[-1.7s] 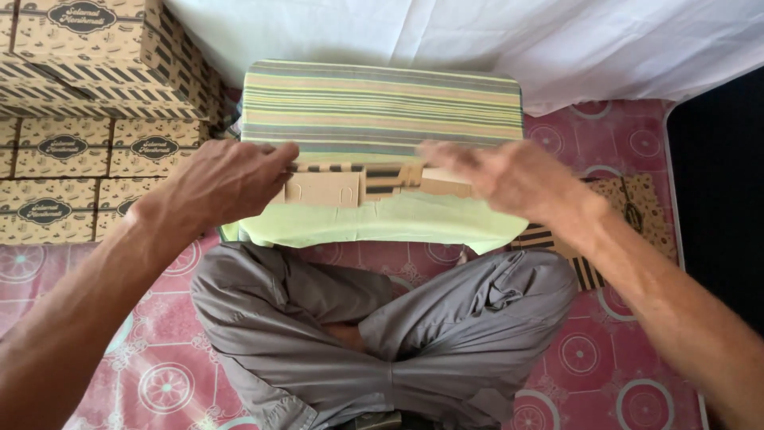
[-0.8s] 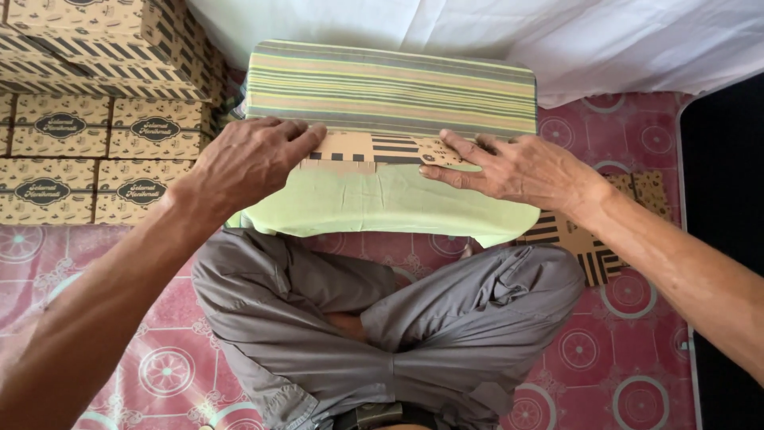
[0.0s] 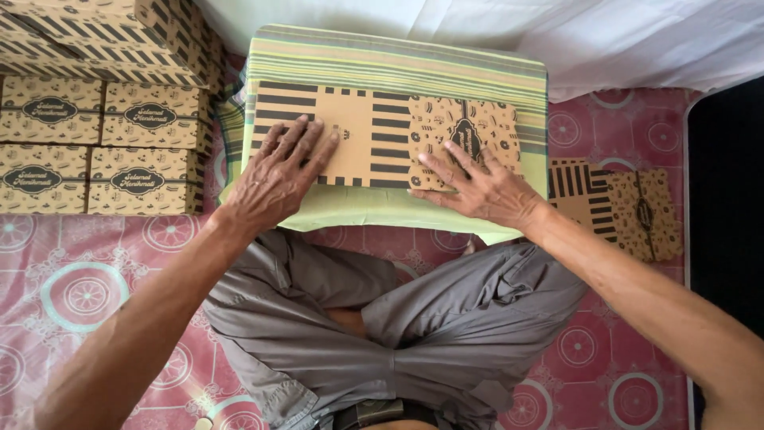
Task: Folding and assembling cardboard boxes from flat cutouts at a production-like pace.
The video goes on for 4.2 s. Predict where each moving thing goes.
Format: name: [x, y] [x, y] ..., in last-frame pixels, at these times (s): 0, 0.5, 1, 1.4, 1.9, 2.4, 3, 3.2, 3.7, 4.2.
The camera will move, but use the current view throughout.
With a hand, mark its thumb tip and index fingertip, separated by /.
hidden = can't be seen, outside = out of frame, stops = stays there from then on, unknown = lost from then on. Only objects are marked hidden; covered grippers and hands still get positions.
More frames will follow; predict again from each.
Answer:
left hand: [316, 168]/[335, 137] [332, 180]/[340, 139] [329, 178]/[337, 138] [325, 166]/[331, 121] [324, 166]/[331, 120] [326, 173]/[333, 130] [363, 181]/[353, 184] [325, 179]/[314, 191] [176, 145]/[174, 165] [392, 145]/[395, 92]
right hand: [450, 179]/[410, 187] [444, 185]/[406, 186] [329, 160]/[311, 126] [389, 167]/[357, 134] [501, 173]/[499, 137] [392, 218]/[397, 171] [406, 220]/[393, 173] [406, 220]/[387, 177] [403, 225]/[388, 175] [396, 215]/[395, 167]

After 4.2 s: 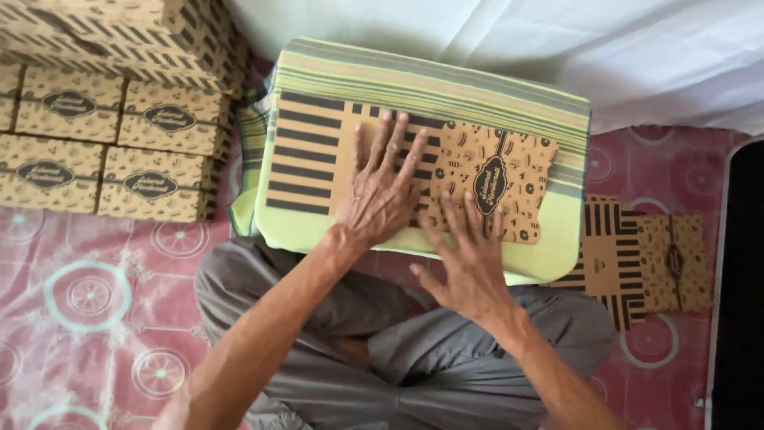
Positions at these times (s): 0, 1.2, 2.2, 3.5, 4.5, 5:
printed brown cardboard box cutout: [412, 167] [411, 177] [409, 175] [410, 171] [403, 181] [391, 181]
left hand: [417, 183]/[427, 131] [379, 172]/[383, 116] [389, 122]/[376, 129] [390, 153]/[393, 109] [383, 162]/[387, 118] [473, 210]/[482, 173]
right hand: [414, 263]/[419, 213] [400, 170]/[402, 121] [387, 182]/[400, 122] [403, 171]/[402, 121] [525, 160]/[526, 148] [518, 189]/[515, 183]

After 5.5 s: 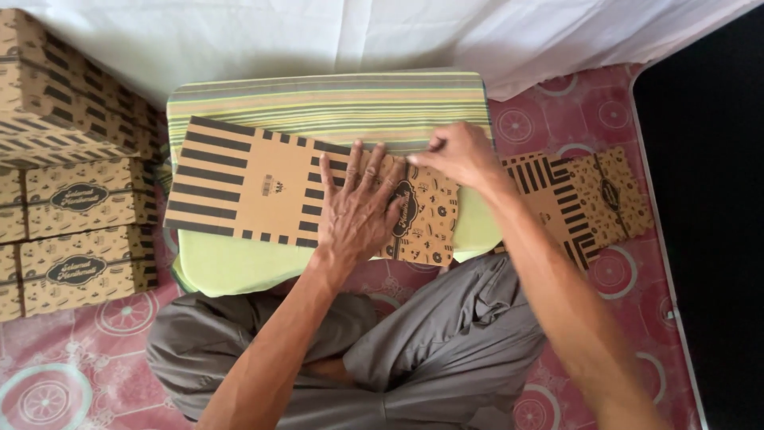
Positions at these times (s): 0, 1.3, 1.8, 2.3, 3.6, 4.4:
printed brown cardboard box cutout: [315, 193] [319, 195] [323, 184] [329, 184] [325, 182] [321, 178]
left hand: [402, 199]/[400, 160] [395, 198]/[388, 152] [387, 167]/[377, 127] [248, 167]/[240, 114] [356, 184]/[353, 147] [299, 171]/[293, 121]
right hand: [417, 161]/[430, 158] [485, 160]/[493, 145] [408, 209]/[414, 156] [426, 201]/[419, 154] [390, 168]/[389, 139] [381, 166]/[376, 126]

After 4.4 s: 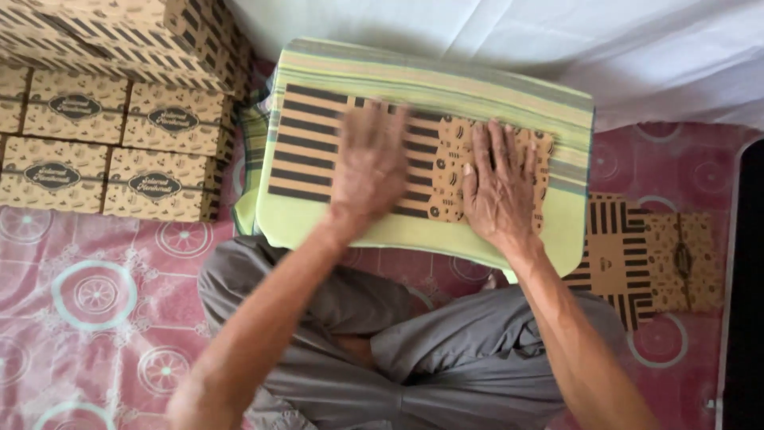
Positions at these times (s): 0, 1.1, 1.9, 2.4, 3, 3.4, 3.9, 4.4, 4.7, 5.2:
left hand: [390, 149]/[405, 99] [310, 127]/[312, 80] [319, 123]/[324, 86] [325, 135]/[330, 90] [327, 129]/[326, 85] [324, 134]/[318, 89] [318, 134]/[324, 88] stops
right hand: [471, 166]/[478, 126] [476, 163]/[479, 123] [477, 170]/[482, 130] [356, 161]/[361, 110] [526, 172]/[538, 129] [547, 167]/[588, 126] [376, 178]/[392, 109] [493, 172]/[511, 121] [533, 177]/[553, 137] [426, 180]/[445, 124]

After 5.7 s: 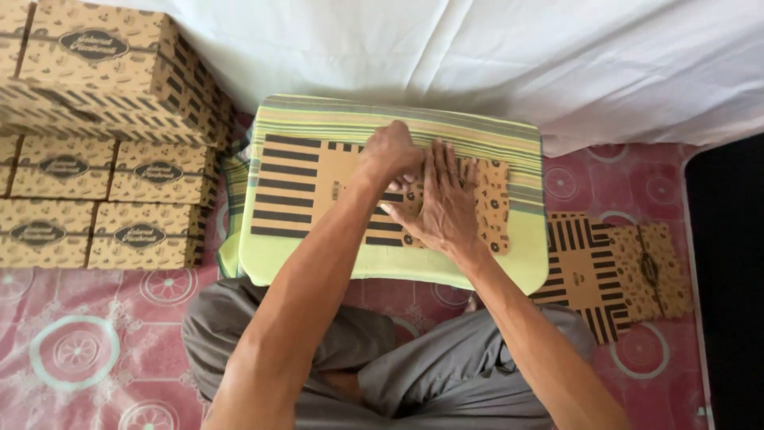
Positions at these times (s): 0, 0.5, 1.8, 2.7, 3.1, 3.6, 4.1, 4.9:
printed brown cardboard box cutout: [382, 195] [386, 192] [387, 187] [388, 184] [386, 182] [385, 172] [387, 185] [393, 173]
left hand: [420, 168]/[408, 167] [343, 150]/[344, 162] [387, 238]/[379, 245] [302, 185]/[294, 188] [375, 165]/[357, 125] [293, 152]/[264, 108] [295, 158]/[281, 115] [256, 251]/[250, 245]
right hand: [387, 205]/[427, 149] [388, 206]/[407, 151] [396, 188]/[408, 145] [397, 185]/[404, 147] [409, 175]/[404, 139] [441, 180]/[460, 134] [472, 170]/[475, 127] [546, 199]/[539, 194]

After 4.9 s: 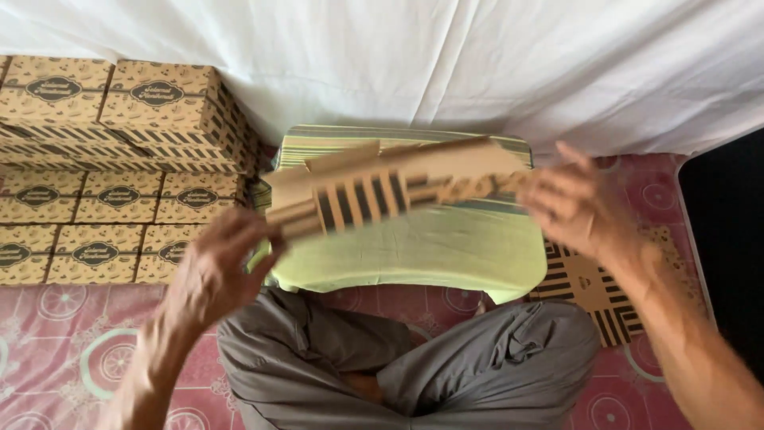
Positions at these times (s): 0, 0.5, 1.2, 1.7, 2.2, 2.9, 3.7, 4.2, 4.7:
printed brown cardboard box cutout: [396, 185] [385, 204] [390, 203] [385, 208] [385, 207] [394, 205] [404, 206] [409, 207] [420, 203]
left hand: [281, 247]/[276, 241] [265, 218]/[254, 201] [315, 260]/[314, 248] [322, 259]/[311, 235] [352, 290]/[346, 269] [324, 262]/[314, 258] [330, 207]/[323, 211] [326, 219]/[316, 223] [372, 302]/[363, 269]
right hand: [531, 204]/[524, 200] [493, 220]/[493, 191] [469, 172]/[467, 161] [371, 244]/[366, 237] [396, 255]/[378, 236] [388, 274]/[381, 256] [400, 282]/[401, 270] [385, 318]/[408, 276] [429, 301]/[425, 275]

